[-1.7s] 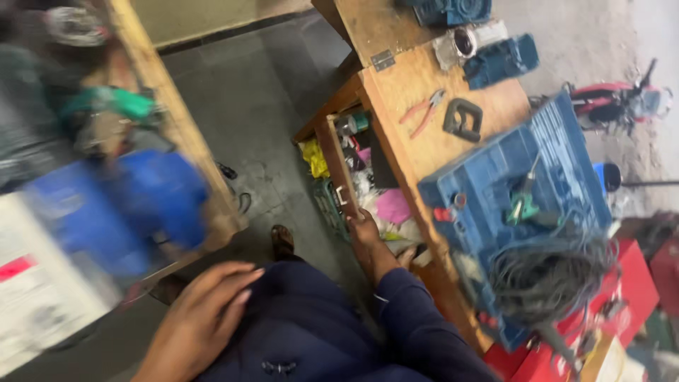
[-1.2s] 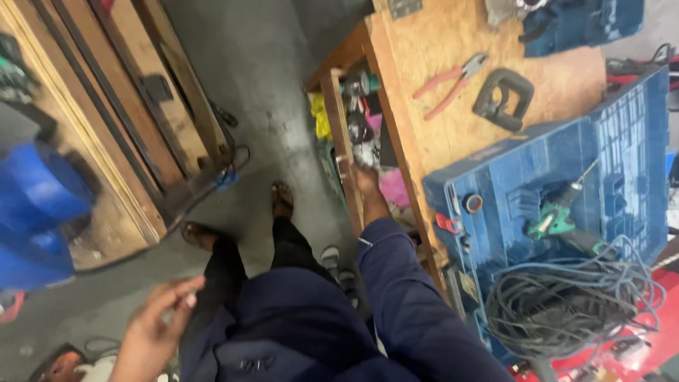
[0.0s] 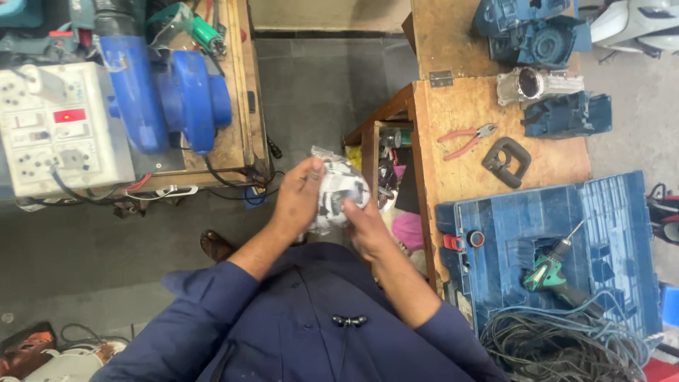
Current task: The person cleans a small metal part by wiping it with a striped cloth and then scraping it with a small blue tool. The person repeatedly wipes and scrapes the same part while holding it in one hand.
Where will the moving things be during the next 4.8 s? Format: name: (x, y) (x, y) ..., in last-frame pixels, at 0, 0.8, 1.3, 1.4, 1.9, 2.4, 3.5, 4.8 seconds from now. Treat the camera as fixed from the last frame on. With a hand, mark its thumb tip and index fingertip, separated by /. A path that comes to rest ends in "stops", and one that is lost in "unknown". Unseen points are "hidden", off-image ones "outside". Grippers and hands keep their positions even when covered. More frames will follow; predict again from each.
black and white striped cloth: hidden hidden (392, 139) (382, 133) (339, 159) (313, 182) outside outside
clear plastic bag of rags: (337, 193) (331, 171) (388, 172) (374, 160) (383, 188) (372, 233) hidden hidden
left hand: (323, 157)/(335, 160) (317, 195)/(322, 161) (206, 280)/outside (370, 208)/(351, 130) (347, 220)/(336, 197) (294, 172)/(306, 157) outside outside
right hand: (349, 198)/(345, 172) (357, 177)/(373, 148) (437, 146)/(403, 114) (423, 134)/(387, 109) (426, 159)/(387, 118) (388, 200)/(360, 193) (8, 315)/(8, 294) outside

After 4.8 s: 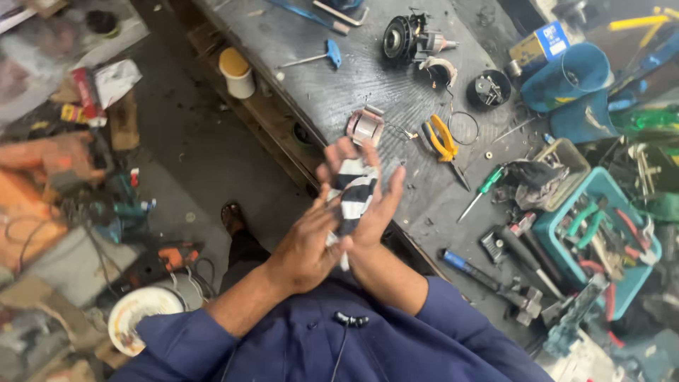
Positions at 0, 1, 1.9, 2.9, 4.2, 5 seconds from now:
black and white striped cloth: (352, 193) (311, 78) (319, 104) (337, 74) (314, 100) (327, 100)
curved metal stator part with copper coil: (365, 127) (368, 128) (319, 92) (312, 101) (322, 100) (321, 108)
left hand: (360, 250)/(355, 205) (298, 87)/(321, 82) (318, 100)/(329, 96) (301, 52)/(324, 71) (310, 122)/(320, 121) (324, 70)/(335, 78)
right hand: (407, 174)/(363, 140) (352, 154)/(392, 107) (290, 102)/(346, 74) (290, 122)/(344, 91) (302, 113)/(347, 89) (301, 119)/(361, 101)

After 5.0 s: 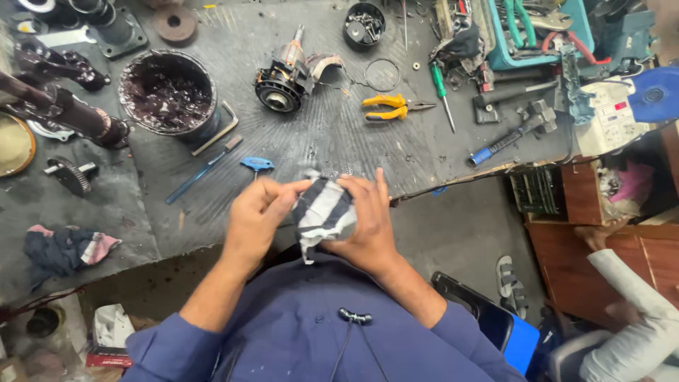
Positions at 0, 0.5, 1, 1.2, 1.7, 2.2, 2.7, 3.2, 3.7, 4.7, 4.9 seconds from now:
black and white striped cloth: (323, 212) (311, 229) (229, 155) (241, 155) (297, 165) (318, 205) (345, 194) (332, 233) (281, 193) (325, 205) (329, 213)
curved metal stator part with copper coil: (327, 221) (328, 222) (351, 200) (351, 191) (324, 162) (338, 208) (341, 209) (343, 210) (338, 222) (327, 239) (319, 247)
left hand: (304, 209)/(307, 195) (312, 218)/(306, 217) (204, 129)/(218, 133) (240, 137)/(250, 131) (310, 164)/(314, 151) (322, 194)/(322, 189) (320, 191)/(317, 182) (332, 234)/(332, 220) (298, 194)/(284, 174) (320, 205)/(323, 191) (320, 208)/(302, 207)
right hand: (317, 236)/(340, 183) (323, 241)/(329, 192) (334, 229)/(358, 172) (334, 219)/(369, 162) (356, 194)/(394, 167) (344, 189)/(343, 177) (354, 185)/(355, 172) (343, 216)/(340, 203) (344, 209)/(346, 197) (338, 217)/(327, 210) (330, 220)/(321, 215)

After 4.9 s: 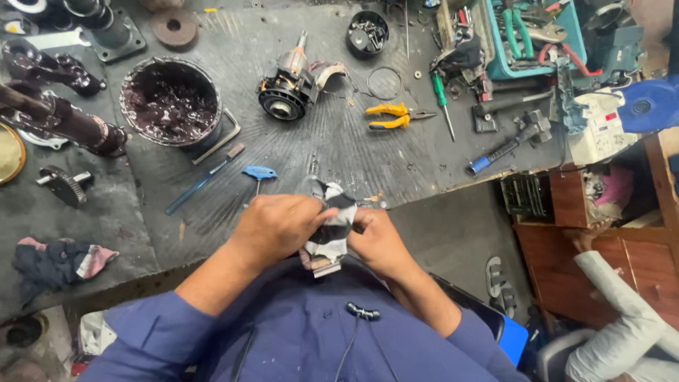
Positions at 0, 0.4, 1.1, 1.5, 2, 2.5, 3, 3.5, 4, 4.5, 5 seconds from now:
black and white striped cloth: (333, 223) (285, 229) (323, 191) (252, 141) (344, 215) (304, 228) (340, 221) (317, 164) (360, 208) (362, 239) (335, 271)
curved metal stator part with copper coil: (324, 258) (343, 211) (332, 222) (369, 200) (357, 222) (373, 218) (367, 221) (383, 229) (398, 244) (383, 246) (356, 231)
left hand: (324, 219)/(306, 217) (256, 225)/(294, 209) (311, 204)/(317, 188) (236, 158)/(244, 140) (338, 216)/(338, 201) (299, 226)/(312, 220) (335, 233)/(347, 213) (315, 190)/(307, 193) (336, 217)/(358, 211) (354, 239)/(369, 233) (343, 245)/(352, 241)
right hand: (335, 230)/(325, 225) (360, 204)/(355, 196) (332, 235)/(332, 199) (380, 197)/(368, 178) (354, 225)/(346, 206) (375, 212)/(369, 205) (368, 212)/(361, 202) (384, 222)/(386, 216) (400, 235)/(402, 232) (386, 239)/(388, 230) (371, 229)/(372, 225)

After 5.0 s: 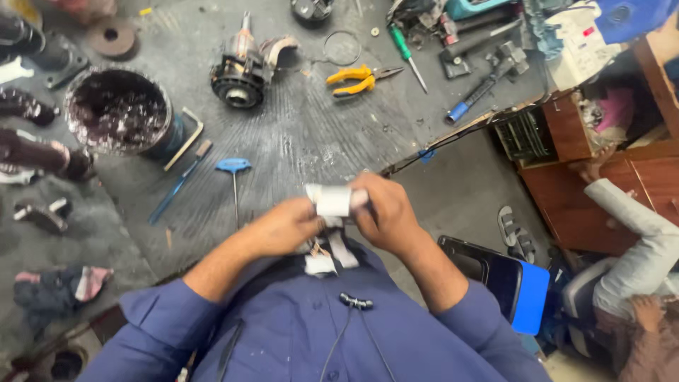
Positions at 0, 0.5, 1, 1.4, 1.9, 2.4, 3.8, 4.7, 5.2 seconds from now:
black and white striped cloth: (327, 246) (320, 253) (260, 176) (327, 186) (210, 201) (291, 220) (320, 205) (328, 209) (269, 194)
curved metal stator part with copper coil: (336, 202) (327, 198) (353, 184) (348, 187) (373, 152) (362, 169) (366, 186) (367, 173) (308, 173)
left hand: (329, 219)/(339, 213) (325, 216)/(332, 211) (290, 190)/(295, 153) (304, 169)/(298, 162) (208, 156)/(220, 160) (281, 195)/(262, 183) (341, 168)/(340, 171) (338, 185)/(340, 176) (283, 172)/(287, 163)
right hand: (350, 196)/(351, 192) (342, 190)/(343, 183) (356, 172)/(345, 168) (340, 181)/(331, 180) (372, 153)/(362, 141) (362, 167)/(358, 154) (369, 180)/(355, 188) (365, 174)/(366, 169) (319, 176)/(307, 169)

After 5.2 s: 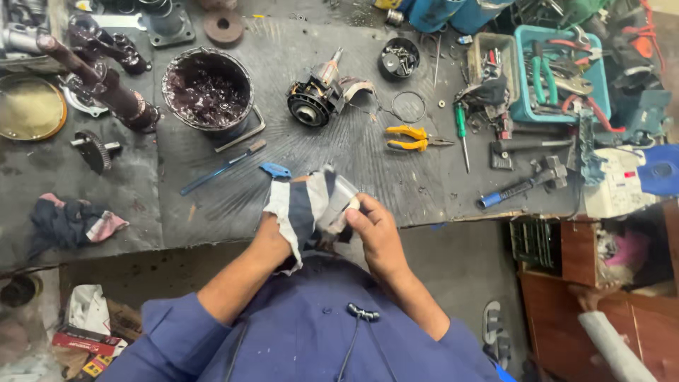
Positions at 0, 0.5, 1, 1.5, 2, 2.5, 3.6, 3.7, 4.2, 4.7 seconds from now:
black and white striped cloth: (300, 210) (289, 232) (261, 229) (278, 251) (239, 227) (337, 251) (309, 246) (282, 217) (217, 209) (312, 205)
curved metal stator part with copper coil: (342, 204) (328, 229) (297, 219) (317, 251) (342, 257) hidden (359, 240) (348, 242) (334, 227) (333, 180)
left hand: (321, 196)/(326, 188) (312, 219)/(320, 217) (284, 202)/(301, 211) (304, 257)/(307, 233) (277, 212)/(283, 192) (332, 271)/(348, 252) (284, 235)/(295, 236) (245, 189)/(264, 191) (222, 178)/(244, 170) (324, 217)/(325, 205)
right hand: (351, 211)/(340, 200) (333, 238)/(327, 234) (378, 229)/(367, 223) (293, 289)/(320, 214) (322, 294)/(325, 222) (385, 273)/(338, 230) (392, 250)/(335, 218) (374, 257)/(332, 215) (313, 264)/(331, 200) (322, 208)/(332, 163)

